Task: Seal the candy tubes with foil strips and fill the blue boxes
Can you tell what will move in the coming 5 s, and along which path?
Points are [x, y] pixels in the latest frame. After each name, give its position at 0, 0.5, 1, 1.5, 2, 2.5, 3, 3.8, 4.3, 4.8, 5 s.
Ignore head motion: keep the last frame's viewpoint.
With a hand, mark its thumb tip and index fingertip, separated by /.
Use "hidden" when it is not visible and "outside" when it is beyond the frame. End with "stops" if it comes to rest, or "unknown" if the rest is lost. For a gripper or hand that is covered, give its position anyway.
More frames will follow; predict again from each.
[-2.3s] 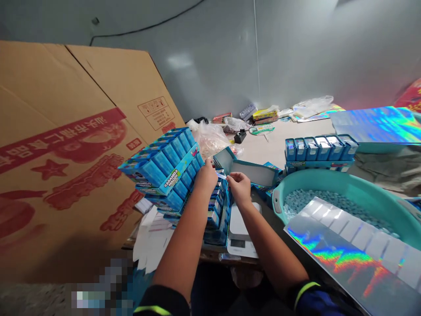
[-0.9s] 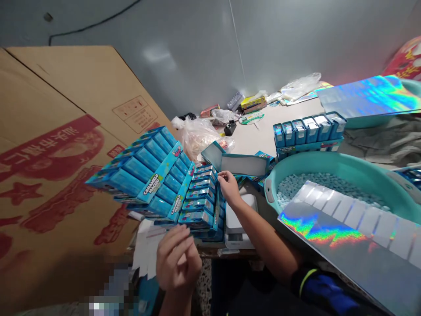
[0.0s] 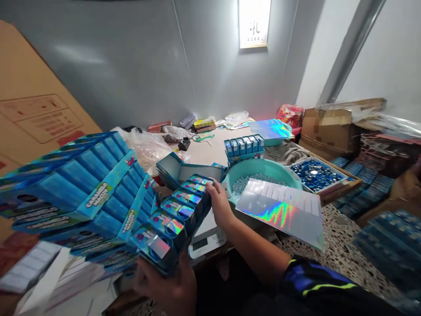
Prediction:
blue box of candy tubes: [176, 221] [238, 120] [239, 130] [240, 137] stops
holographic foil sticker sheet: [282, 209] [282, 209] [282, 209] [276, 200] [182, 309] outside outside outside outside outside outside
left hand: [185, 248]/[138, 252] [231, 135]/[219, 124] [236, 146]/[234, 142] [247, 182]/[235, 167] outside unknown
right hand: [203, 186]/[200, 185] [264, 106]/[264, 110] [261, 129]/[263, 131] [270, 184]/[263, 176] [193, 255]/[188, 246] [181, 305]/[175, 247] [202, 306]/[188, 277] outside outside outside outside

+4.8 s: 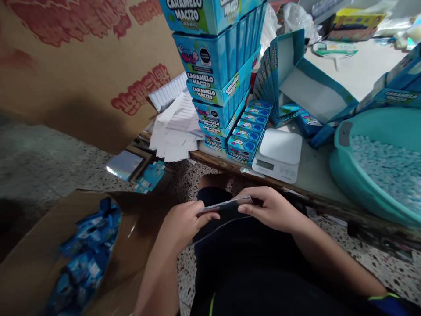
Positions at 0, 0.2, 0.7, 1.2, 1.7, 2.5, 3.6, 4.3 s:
holographic foil sticker sheet: [216, 215] [219, 213] [201, 220] [213, 218] [218, 212] [212, 229] [290, 191] [280, 215]
left hand: [220, 214]/[202, 223] [211, 217]/[191, 222] [224, 205]/[225, 187] [235, 209]/[240, 197] [252, 239]/[260, 242] [242, 221]/[242, 206] [308, 186]/[336, 167] [300, 206]/[325, 196]
right hand: [237, 207]/[233, 209] [245, 198]/[242, 207] [230, 205]/[231, 214] [242, 198]/[231, 200] [252, 184]/[243, 186] [243, 199]/[233, 197] [340, 182]/[325, 179] [320, 181]/[303, 178]

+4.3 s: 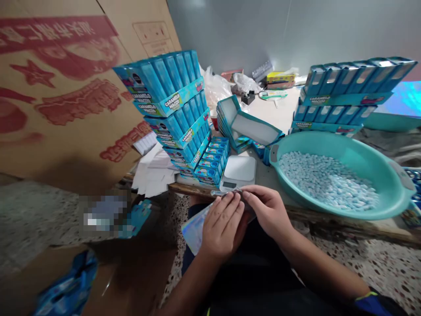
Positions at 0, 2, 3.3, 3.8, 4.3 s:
holographic foil sticker sheet: [212, 219] [309, 152] stops
foil strip: hidden [217, 184] [212, 171] [209, 174] [212, 172]
left hand: [241, 213]/[245, 202] [212, 182]/[199, 172] [204, 173]/[207, 178] [203, 174]/[203, 176] [205, 167]/[207, 170]
right hand: [242, 192]/[235, 192] [268, 179]/[263, 166] [216, 166]/[221, 171] [214, 169]/[219, 173] [218, 171]/[223, 176]

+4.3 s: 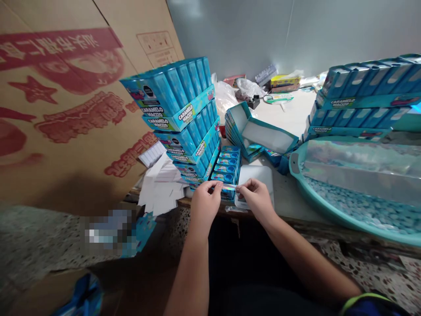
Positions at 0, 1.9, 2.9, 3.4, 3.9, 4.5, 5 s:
holographic foil sticker sheet: [365, 169] [367, 150] [246, 242] [181, 290] [196, 238] [203, 247] [197, 244]
left hand: [222, 182]/[224, 184] [261, 203]/[267, 206] [150, 288]/[201, 203] unknown
right hand: [236, 186]/[241, 191] [404, 170]/outside unknown

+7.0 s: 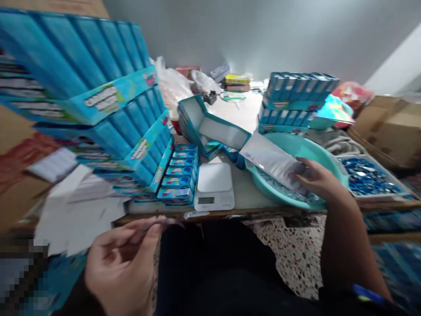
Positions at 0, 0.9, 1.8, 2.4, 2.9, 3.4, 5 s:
holographic foil sticker sheet: [275, 162] [178, 179] [245, 178] [215, 200] [198, 227] [179, 233] hidden
foil strip: [164, 223] [218, 251] [201, 276] [188, 223] hidden hidden hidden
left hand: [162, 226]/[132, 236] [202, 245]/[194, 250] [180, 262]/[170, 271] [197, 219]/[184, 219] [166, 245]/[167, 213] unknown
right hand: [294, 174]/[295, 161] [203, 214]/[208, 206] [231, 198]/[223, 198] [215, 225]/[217, 238] unknown

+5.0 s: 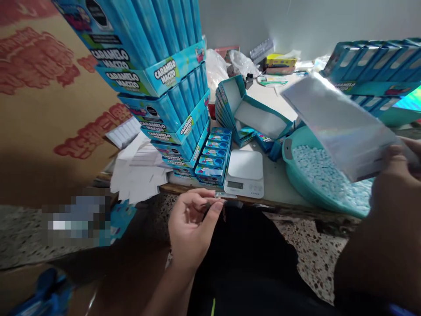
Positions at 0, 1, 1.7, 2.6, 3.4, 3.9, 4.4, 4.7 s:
holographic foil sticker sheet: hidden [330, 153] [330, 153] [330, 153] [330, 153] [316, 146] [355, 116] [248, 149]
foil strip: [228, 200] [238, 186] [235, 178] [217, 162] hidden hidden hidden hidden
left hand: [218, 202]/[205, 206] [213, 199]/[205, 179] [233, 169]/[229, 170] [211, 157]/[212, 150] [205, 164]/[214, 161] [225, 167]/[225, 162] [230, 168]/[234, 162] [289, 164]/[314, 135]

